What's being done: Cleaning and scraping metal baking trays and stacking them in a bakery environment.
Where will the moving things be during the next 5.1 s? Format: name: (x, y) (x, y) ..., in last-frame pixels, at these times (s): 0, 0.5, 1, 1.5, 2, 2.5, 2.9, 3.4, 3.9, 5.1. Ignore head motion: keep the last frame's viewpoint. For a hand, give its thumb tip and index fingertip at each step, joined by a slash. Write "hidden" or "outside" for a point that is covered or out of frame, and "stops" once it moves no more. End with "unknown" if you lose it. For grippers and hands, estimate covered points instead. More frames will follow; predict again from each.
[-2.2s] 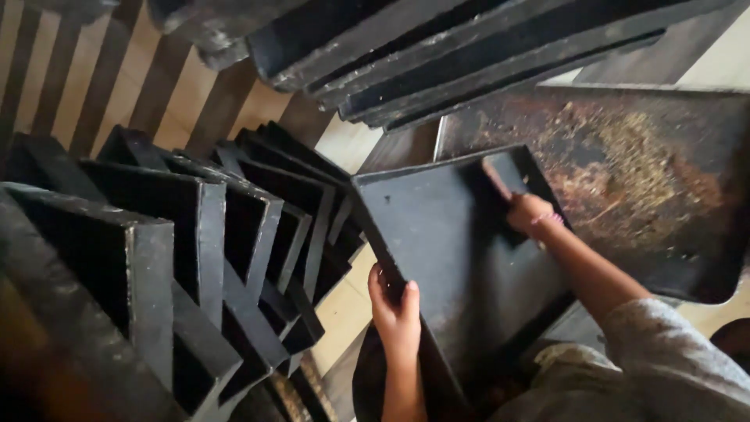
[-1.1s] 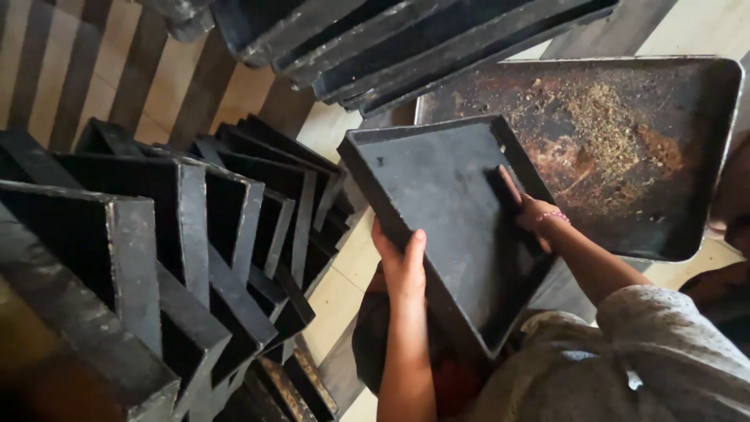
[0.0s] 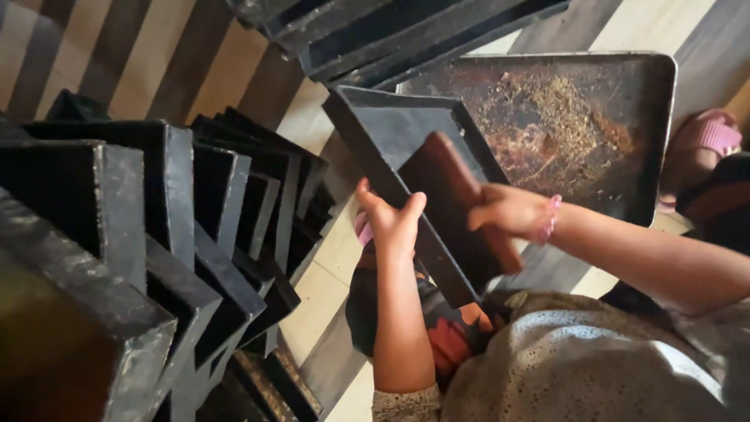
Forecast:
black baking tray with stained underside: (416, 176) (414, 182) (435, 162) (428, 161) (423, 165) (418, 171) (414, 170) (410, 170) (406, 175) (444, 208)
wooden-handled metal scraper: (457, 202) (484, 182) (497, 166) (467, 141) (474, 151) (468, 134) (451, 148) (489, 148) (481, 180) (558, 163)
left hand: (420, 196)/(372, 175) (417, 193)/(364, 180) (436, 192)/(371, 170) (433, 203)/(377, 184) (431, 208)/(377, 187) (431, 211)/(378, 189) (430, 210)/(377, 191) (427, 214)/(372, 194) (421, 210)/(368, 193) (457, 197)/(398, 170)
right hand: (471, 221)/(460, 208) (488, 195)/(486, 196) (496, 175)/(499, 161) (477, 154)/(474, 139) (484, 156)/(486, 145) (476, 151)/(479, 143) (466, 155)/(467, 144) (493, 164)/(497, 154) (500, 183)/(497, 168) (556, 180)/(559, 158)

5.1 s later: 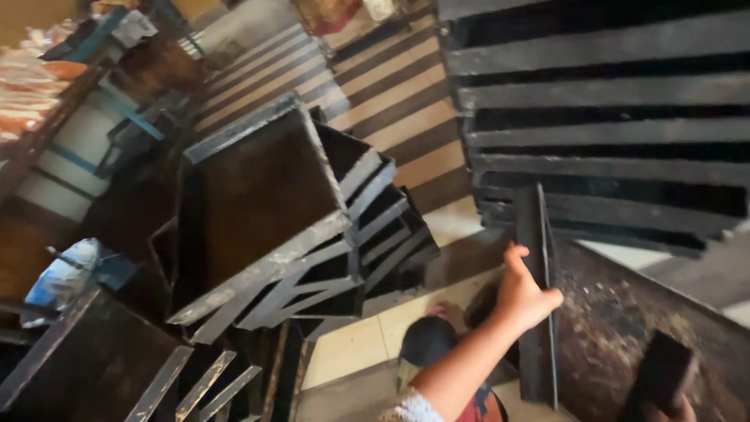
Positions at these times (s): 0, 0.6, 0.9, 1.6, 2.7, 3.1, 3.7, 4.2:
black baking tray with stained underside: (537, 293) (574, 300) (580, 292) (594, 307) (496, 327) (504, 327) (514, 332) (531, 328)
wooden-handled metal scraper: (662, 375) (700, 408) (699, 411) outside (517, 330) (572, 309) (595, 315) (636, 420)
left hand: (552, 289)/(520, 250) (590, 282)/(575, 245) (586, 379)/(613, 321) (583, 298)/(573, 248) (455, 317)/(435, 290) (446, 333)/(430, 303) (448, 358)/(432, 319) (505, 393)/(490, 342)
right hand: (653, 388)/(665, 372) outside/(703, 417) outside/(698, 418) outside (542, 368)/(543, 343) (583, 342)/(592, 332) (598, 335)/(610, 321) (635, 420)/outside

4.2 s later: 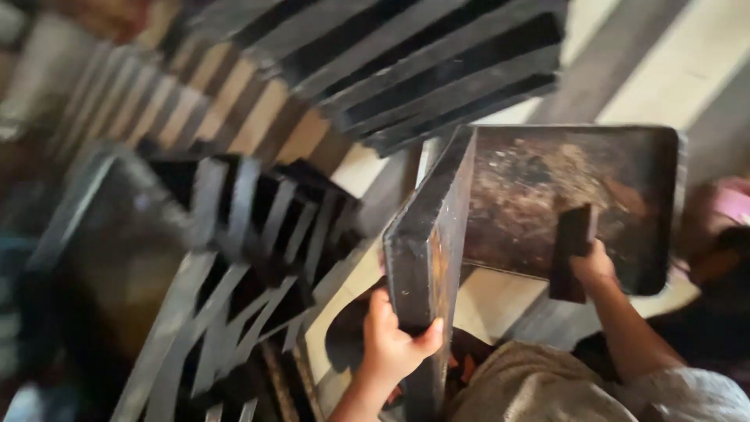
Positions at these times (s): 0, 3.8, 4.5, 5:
black baking tray with stained underside: (431, 252) (106, 256) (100, 239) (100, 239)
wooden-handled metal scraper: (573, 249) (547, 218) (622, 177) hidden
left hand: (435, 324)/(402, 287) (103, 385)/(54, 382) (226, 205)/(204, 170) outside
right hand: (572, 249)/(587, 241) (531, 204)/(535, 200) (624, 201)/(632, 178) unknown

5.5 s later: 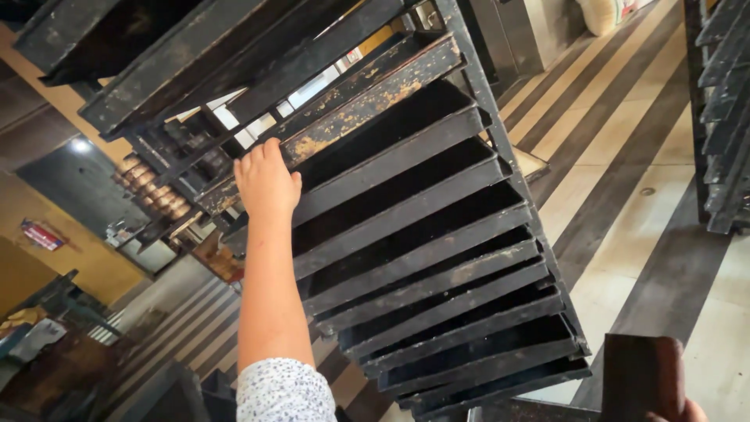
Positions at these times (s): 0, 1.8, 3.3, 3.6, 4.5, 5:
baking tray with rusty speckled rim: (340, 117) outside outside outside outside outside
left hand: (296, 175)/(271, 140) outside outside outside outside outside

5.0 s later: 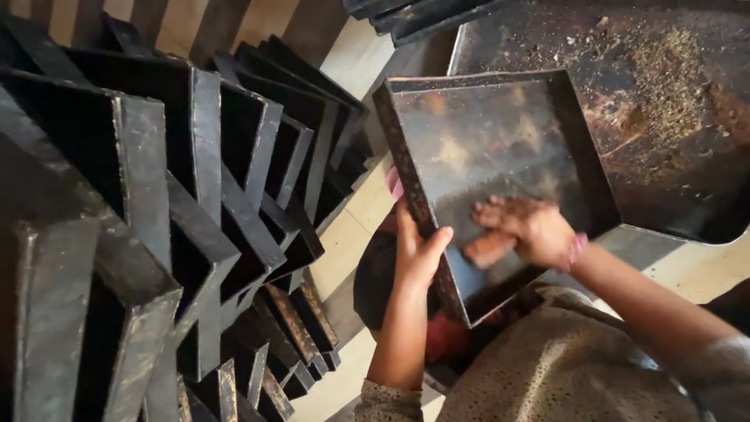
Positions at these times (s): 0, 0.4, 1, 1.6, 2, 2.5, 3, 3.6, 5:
wooden-handled metal scraper: (486, 232) (507, 275) (464, 169) (478, 133) (491, 153) (495, 126) (534, 77) (568, 56) (491, 128)
baking tray with rusty speckled rim: (498, 188) (489, 188) (489, 198) (487, 187) (490, 182) (491, 180) (484, 192) (481, 181) (505, 139)
left hand: (447, 231)/(414, 187) (451, 225)/(417, 188) (459, 236)/(417, 196) (463, 235)/(420, 192) (464, 229)/(423, 186) (470, 228)/(423, 186) (476, 224)/(422, 184) (481, 227)/(429, 188) (488, 218)/(434, 170)
right hand: (506, 240)/(478, 219) (528, 296)/(498, 269) (490, 172)/(462, 157) (507, 145)/(494, 114) (521, 162)/(505, 119) (514, 142)/(508, 112) (506, 109)/(531, 66) (542, 51)/(587, 43) (527, 152)/(513, 116)

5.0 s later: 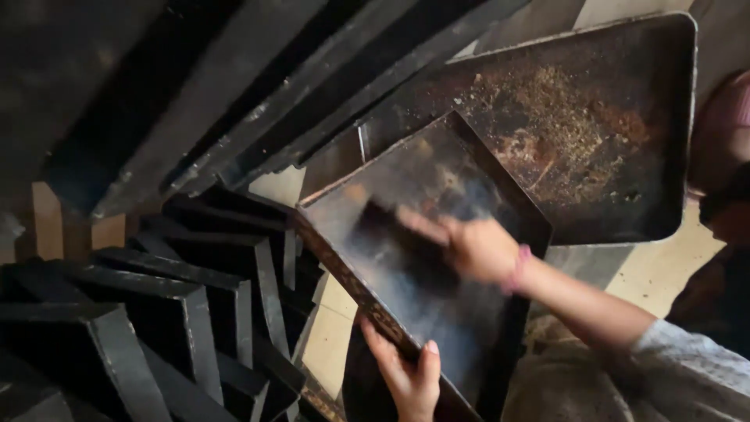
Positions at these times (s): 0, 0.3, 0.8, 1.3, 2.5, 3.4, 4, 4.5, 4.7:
wooden-handled metal scraper: (410, 240) (462, 159) (397, 211) (452, 160) (544, 287) (478, 262) (505, 198) (596, 198) (627, 214)
baking tray with rusty speckled rim: (422, 258) (423, 256) (421, 256) (418, 257) (417, 278) (426, 273) (431, 260) (436, 293) (422, 323)
left hand: (432, 348)/(367, 311) (435, 355)/(374, 314) (430, 343)/(369, 311) (433, 352)/(373, 317) (439, 332)/(373, 310) (444, 331)/(385, 322) (441, 339)/(380, 312) (426, 355)/(369, 341) (422, 377)/(361, 373)
right hand: (451, 252)/(425, 223) (472, 170)/(467, 158) (442, 219)/(425, 193) (464, 166)/(463, 154) (556, 285)/(537, 274) (481, 263)/(491, 236) (515, 205)/(519, 189) (590, 207)/(603, 182) (617, 224)/(633, 199)

